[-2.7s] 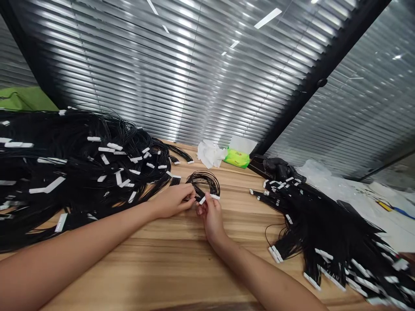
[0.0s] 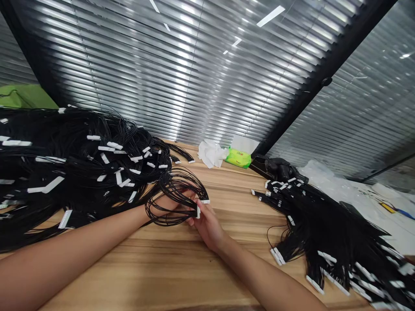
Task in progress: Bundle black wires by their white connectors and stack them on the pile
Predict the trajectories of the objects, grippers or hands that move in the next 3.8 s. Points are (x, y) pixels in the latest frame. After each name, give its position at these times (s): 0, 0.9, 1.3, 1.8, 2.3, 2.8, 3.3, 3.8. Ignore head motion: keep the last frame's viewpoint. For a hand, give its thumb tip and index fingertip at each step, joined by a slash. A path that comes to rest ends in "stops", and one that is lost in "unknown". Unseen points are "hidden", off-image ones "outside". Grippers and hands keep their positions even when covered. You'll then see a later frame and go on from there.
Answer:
looped black wire harness with white connectors: (178, 197) (203, 182) (206, 182) (206, 184) (204, 182) stops
right hand: (198, 199)/(191, 206) (211, 192)/(204, 202) (211, 191)/(203, 202) (210, 191)/(203, 202) (208, 191)/(201, 204) (207, 190)/(201, 203) (208, 190)/(205, 202) (209, 190)/(204, 195)

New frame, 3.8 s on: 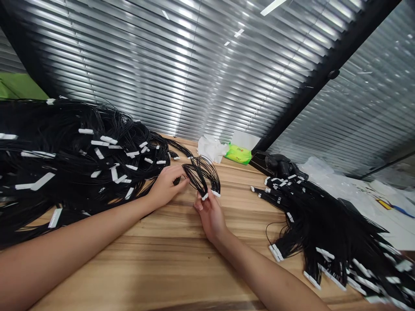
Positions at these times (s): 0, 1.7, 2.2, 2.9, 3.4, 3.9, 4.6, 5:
looped black wire harness with white connectors: (202, 177) (180, 191) (177, 191) (174, 193) (174, 194) (203, 178) (194, 183) (191, 186)
right hand: (208, 187)/(203, 192) (202, 192)/(199, 196) (197, 194)/(195, 199) (193, 199)/(185, 207) (193, 198)/(186, 205) (213, 186)/(209, 191) (200, 192)/(187, 207) (190, 202)/(178, 208)

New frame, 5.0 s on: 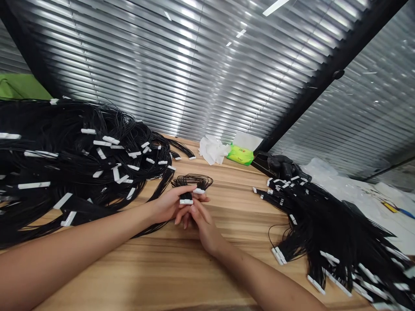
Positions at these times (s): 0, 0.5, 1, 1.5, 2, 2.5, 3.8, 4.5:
looped black wire harness with white connectors: (193, 187) (188, 176) (192, 185) (190, 184) (188, 182) (198, 179) stops
left hand: (197, 187)/(208, 201) (192, 178)/(208, 181) (200, 185)/(212, 203) (198, 193)/(210, 190) (198, 196)/(210, 187) (196, 181)/(198, 198) (193, 195)/(197, 196) (194, 195)/(191, 197)
right hand: (192, 203)/(180, 209) (223, 192)/(183, 195) (202, 195)/(189, 219) (203, 197)/(184, 213) (200, 196)/(183, 217) (207, 192)/(197, 208) (206, 190)/(203, 210) (202, 190)/(199, 206)

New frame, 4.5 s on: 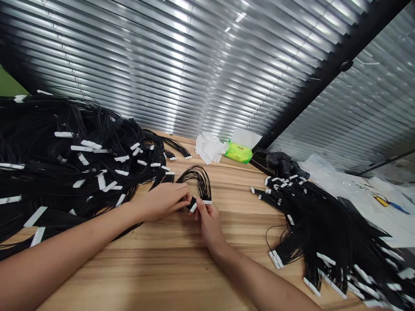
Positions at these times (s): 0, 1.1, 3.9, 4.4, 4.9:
looped black wire harness with white connectors: (196, 185) (195, 186) (166, 206) (183, 193) (205, 180)
left hand: (189, 201)/(186, 203) (182, 184)/(181, 185) unknown
right hand: (198, 196)/(195, 212) (202, 205)/(194, 213) (186, 214)/(179, 235) (199, 203)/(191, 214) (211, 196)/(204, 214)

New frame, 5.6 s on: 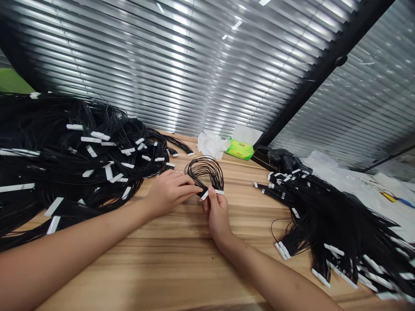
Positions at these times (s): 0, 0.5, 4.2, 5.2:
looped black wire harness with white connectors: (206, 175) (203, 176) (176, 191) (203, 176)
right hand: (211, 184)/(205, 201) (208, 185)/(204, 202) (196, 196)/(187, 209) (206, 186)/(202, 202)

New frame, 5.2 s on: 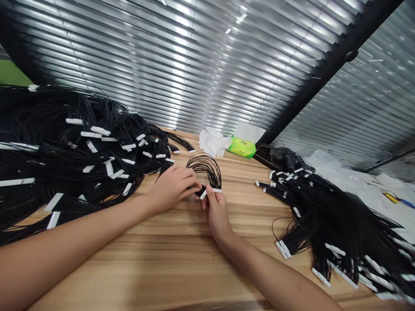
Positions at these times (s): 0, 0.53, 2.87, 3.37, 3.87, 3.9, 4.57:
looped black wire harness with white connectors: (204, 174) (205, 171) (182, 185) (177, 184) (172, 190) (174, 189) (201, 176)
left hand: (199, 189)/(198, 188) (192, 183)/(182, 190) (182, 169)/(184, 163) unknown
right hand: (208, 184)/(203, 200) (215, 181)/(211, 187) (207, 192)/(208, 206) (200, 191)/(199, 208) (194, 195)/(186, 208) (195, 195)/(186, 207) (210, 184)/(203, 197)

